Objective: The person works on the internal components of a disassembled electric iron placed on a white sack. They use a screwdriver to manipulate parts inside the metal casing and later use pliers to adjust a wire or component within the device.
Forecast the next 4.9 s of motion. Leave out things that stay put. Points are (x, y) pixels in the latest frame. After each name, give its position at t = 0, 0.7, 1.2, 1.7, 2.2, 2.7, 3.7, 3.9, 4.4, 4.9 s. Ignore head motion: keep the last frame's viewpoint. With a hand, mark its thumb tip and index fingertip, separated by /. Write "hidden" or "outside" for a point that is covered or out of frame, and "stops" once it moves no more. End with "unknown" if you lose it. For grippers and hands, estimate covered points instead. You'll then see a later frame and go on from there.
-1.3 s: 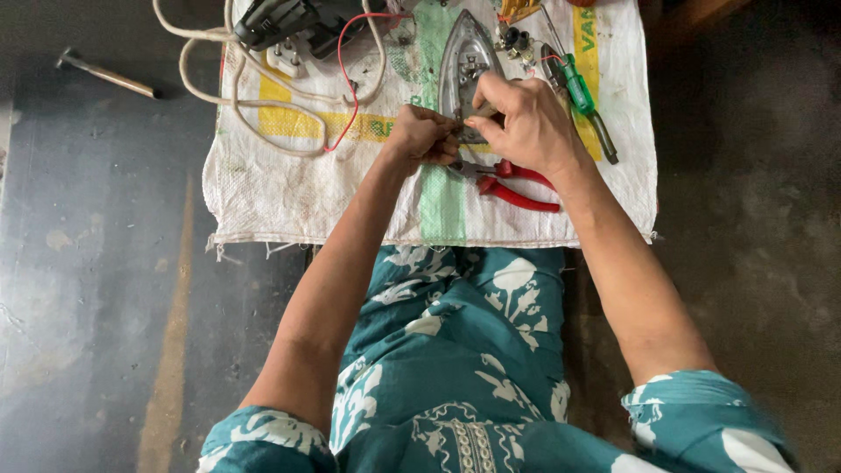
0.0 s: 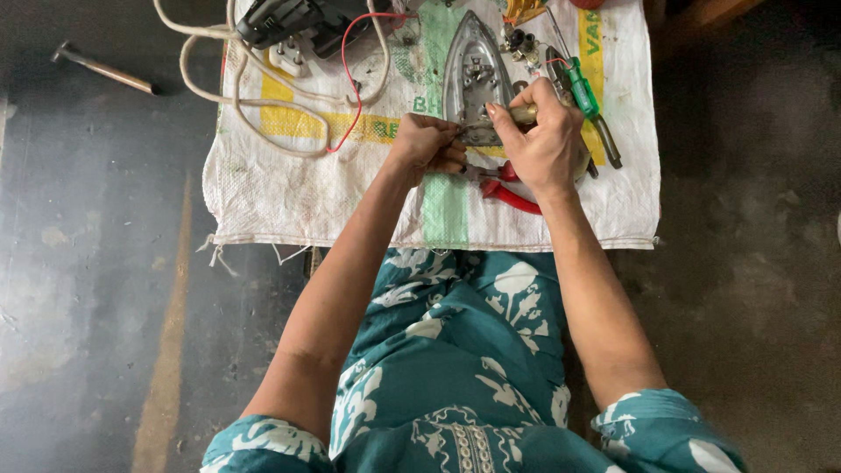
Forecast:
olive-handled screwdriver: (513, 117) (498, 108) (493, 107) (488, 106) (486, 119) (492, 114) (481, 121) (479, 122) (558, 105) (528, 131)
right hand: (491, 106)/(518, 109) (469, 108)/(500, 93) (465, 111)/(493, 95) (465, 117)/(486, 98) (479, 123)/(481, 109) (477, 121)/(490, 93) (471, 116)/(487, 93) (487, 105)/(483, 107) (555, 106)/(561, 96) (514, 129)/(526, 123)

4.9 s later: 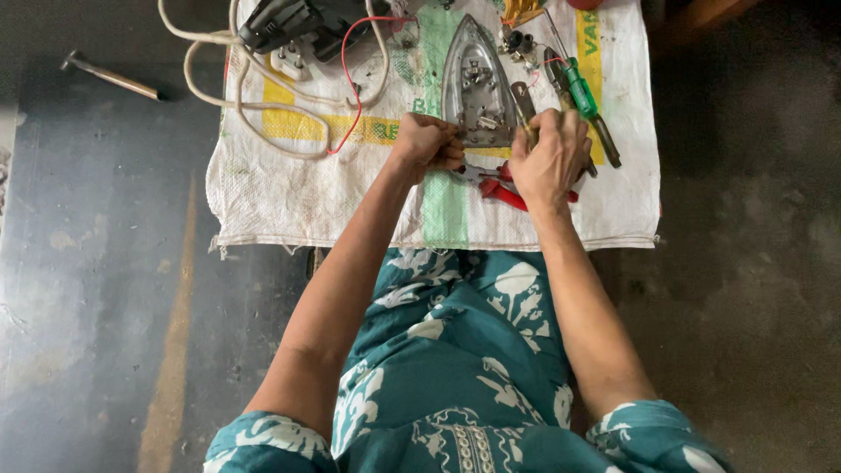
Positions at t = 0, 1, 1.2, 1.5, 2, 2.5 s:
right hand: (515, 130)/(527, 125) (473, 130)/(472, 125) (476, 129)/(471, 126) (472, 134)/(467, 125) (469, 133)/(470, 125) (466, 123)/(469, 123)

